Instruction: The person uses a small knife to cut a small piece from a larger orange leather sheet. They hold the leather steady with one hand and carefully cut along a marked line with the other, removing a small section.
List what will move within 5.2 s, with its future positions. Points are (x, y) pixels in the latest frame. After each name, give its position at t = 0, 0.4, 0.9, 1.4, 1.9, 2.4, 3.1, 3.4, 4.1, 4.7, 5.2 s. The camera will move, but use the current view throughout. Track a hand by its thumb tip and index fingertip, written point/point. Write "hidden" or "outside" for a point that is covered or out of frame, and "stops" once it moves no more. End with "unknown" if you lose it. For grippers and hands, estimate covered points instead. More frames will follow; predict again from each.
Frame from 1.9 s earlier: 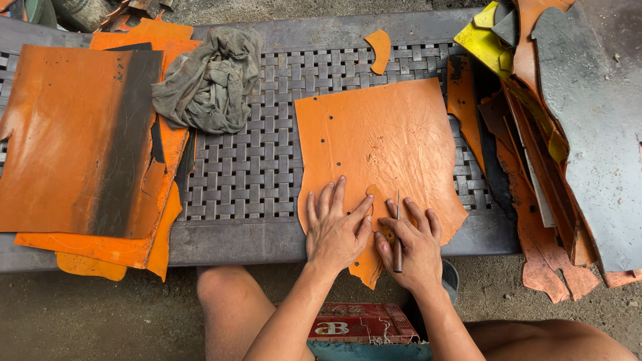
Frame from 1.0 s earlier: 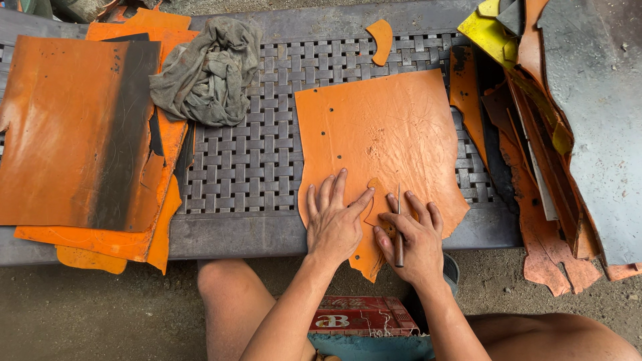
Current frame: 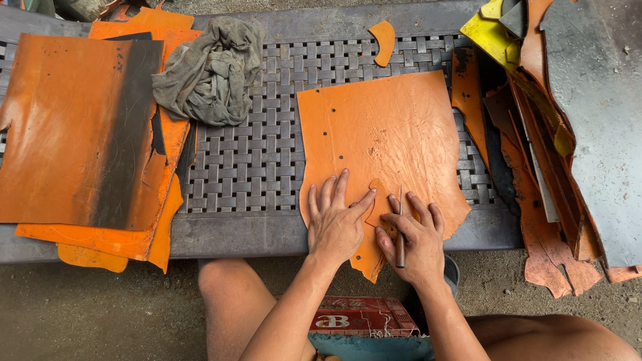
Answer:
wooden-handled awl-like knife: (400, 237) (399, 237) (399, 236) (448, 229) (433, 190) (426, 197) (426, 270) (409, 264) (453, 181) (378, 165) (370, 170)
small curved orange leather template: (379, 204) (380, 202) (381, 199) (380, 194) (383, 195) (383, 195) (389, 221) (385, 212) (377, 193) (380, 209) (380, 209)
left hand: (358, 212)/(374, 196) (359, 212)/(374, 195) (368, 220)/(371, 188) (363, 216)/(375, 192) (366, 214)/(380, 191) (370, 214)/(379, 194) (378, 202)/(376, 209) (379, 201)/(376, 208) (401, 206)/(398, 208) (399, 212)/(396, 209) (396, 213)/(393, 204)
right hand: (377, 231)/(384, 218) (376, 232)/(385, 217) (376, 233)/(386, 216) (418, 201)/(410, 202) (416, 169)/(403, 182) (406, 180)/(400, 191) (404, 240)/(394, 243) (388, 237)/(383, 241) (417, 164)/(416, 174) (358, 182)/(376, 190) (355, 183)/(371, 186)

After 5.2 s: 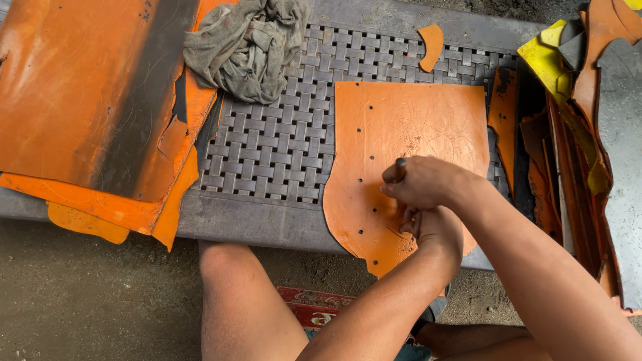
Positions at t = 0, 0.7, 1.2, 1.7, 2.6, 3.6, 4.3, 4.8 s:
wooden-handled awl-like knife: (400, 180) (419, 148) (418, 146) (472, 166) (492, 255) (496, 258) (456, 253) (449, 251)
small curved orange leather template: (398, 221) (403, 207) (402, 205) (401, 209) (350, 233) (388, 236) (430, 221) (429, 220)
left hand: (415, 227)/(412, 217) (415, 238)/(408, 213) (420, 265)/(404, 218) (421, 228)/(411, 212) (368, 268)/(345, 245) (380, 259)/(381, 233) (419, 231)/(419, 208) (419, 231)/(417, 208)
right hand: (382, 191)/(398, 196) (394, 156)/(405, 172) (393, 152)/(401, 165) (449, 154)/(442, 169) (490, 233)/(494, 228) (489, 230)/(488, 220) (422, 256)/(436, 221) (422, 252)/(431, 223)

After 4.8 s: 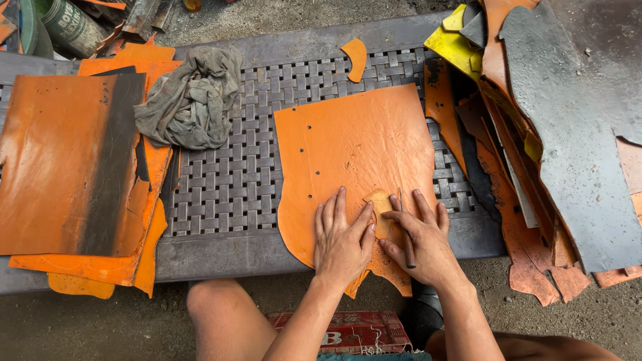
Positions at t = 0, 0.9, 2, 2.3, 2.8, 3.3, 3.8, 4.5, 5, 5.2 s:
wooden-handled awl-like knife: (407, 239) (402, 238) (401, 239) (401, 238) (434, 177) (417, 165) (421, 240) (385, 290) (379, 290) (378, 284)
left hand: (372, 225)/(370, 205) (367, 226)/(367, 204) (359, 227)/(365, 202) (372, 229)/(371, 205) (358, 230)/(368, 206) (357, 228)/(371, 205) (359, 228)/(370, 206) (382, 210)/(380, 215) stops
right hand: (382, 245)/(385, 216) (381, 244)/(381, 216) (373, 243)/(378, 219) (373, 243)/(378, 218) (414, 160)/(404, 167) (399, 155)/(395, 175) (400, 217)/(401, 234) (370, 265)/(373, 254) (365, 264)/(369, 254) (365, 262)/(370, 255)

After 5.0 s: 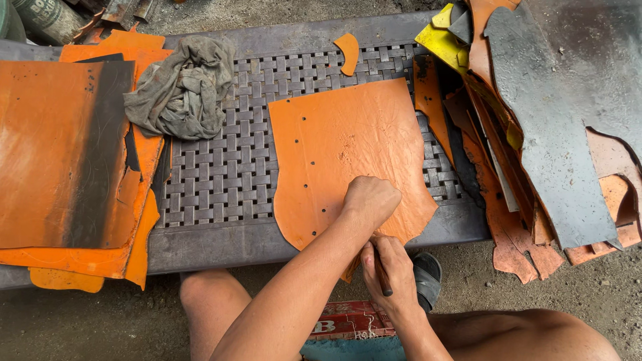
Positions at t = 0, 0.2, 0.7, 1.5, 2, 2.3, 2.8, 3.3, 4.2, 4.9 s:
wooden-handled awl-like knife: (380, 271) (378, 266) (471, 252) (404, 231) (410, 228) (410, 227) (411, 226) (411, 227) (392, 267) (454, 261)
left hand: (379, 199)/(377, 204) (379, 201)/(377, 206) (376, 202)/(376, 207) (366, 202)/(364, 204) (376, 205)/(374, 194) (376, 206)/(373, 196) (378, 207)/(374, 197) (378, 206)/(375, 196) (379, 200)/(376, 205) (379, 207)/(381, 209)
right hand: (366, 247)/(369, 237) (365, 245)/(370, 238) (453, 221)/(445, 218) (382, 222)/(396, 211) (387, 217)/(402, 206) (387, 216)/(403, 204) (388, 217)/(403, 205) (392, 218)/(405, 208) (380, 241)/(381, 233) (437, 224)/(431, 224)

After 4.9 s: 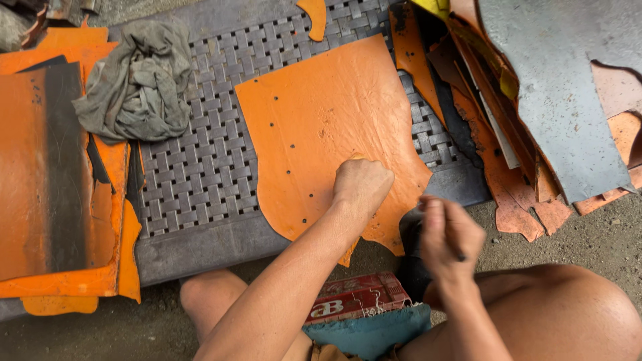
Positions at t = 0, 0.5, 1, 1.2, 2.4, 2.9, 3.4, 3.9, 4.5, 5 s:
wooden-handled awl-like knife: (448, 240) (375, 139) (351, 153) (353, 154) (357, 119) (358, 119) (503, 187) (521, 213) (423, 209) (413, 198)
small curved orange leather template: (359, 160) (360, 189) (367, 190) (368, 192) (366, 179) (361, 179) (361, 184) (364, 219) (387, 190) (390, 173)
left hand: (367, 186)/(368, 187) (379, 189)/(378, 192) (379, 182)/(378, 190) (378, 179)/(379, 187) (375, 181)/(369, 167) (369, 180)/(363, 167) (368, 216)/(365, 210) (346, 218)/(346, 209) (385, 205)/(374, 177) (392, 190)/(383, 162)
right hand: (427, 202)/(421, 201) (343, 147)/(351, 157) (332, 170)/(350, 181) (332, 171)/(350, 181) (330, 125)/(345, 142) (335, 126)/(351, 138) (467, 168)/(470, 170) (483, 197)/(486, 187) (403, 217)/(403, 187) (398, 198)/(395, 181)

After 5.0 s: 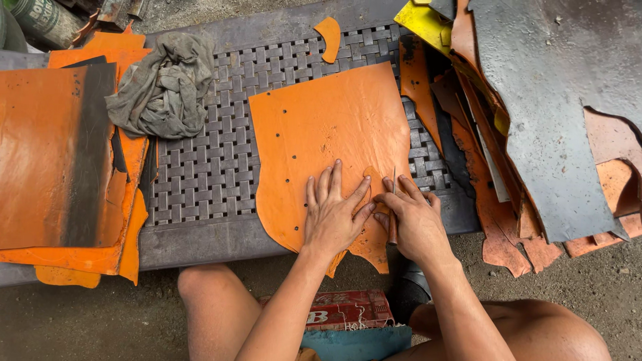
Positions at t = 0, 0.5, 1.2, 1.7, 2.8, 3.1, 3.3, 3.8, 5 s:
wooden-handled awl-like knife: (393, 216) (391, 212) (392, 213) (393, 212) (435, 155) (417, 156) (415, 157) (411, 200) (401, 249)
small curved orange leather template: (374, 190) (373, 187) (373, 186) (374, 187) (378, 181) (378, 177) (378, 178) (375, 178) hidden
left hand: (374, 206)/(369, 179) (373, 205)/(368, 178) (372, 204)/(367, 177) (360, 199)/(368, 175) (373, 193)/(371, 183) (371, 195)/(369, 189) (371, 198)/(368, 193) (370, 189)/(366, 184) (386, 187)/(384, 192)
right hand: (378, 214)/(378, 198) (375, 212)/(378, 197) (374, 212)/(377, 197) (374, 212)/(378, 198) (412, 142)/(399, 151) (396, 147)/(388, 158) (395, 148)/(386, 159) (396, 183)/(397, 197) (383, 229)/(383, 228)

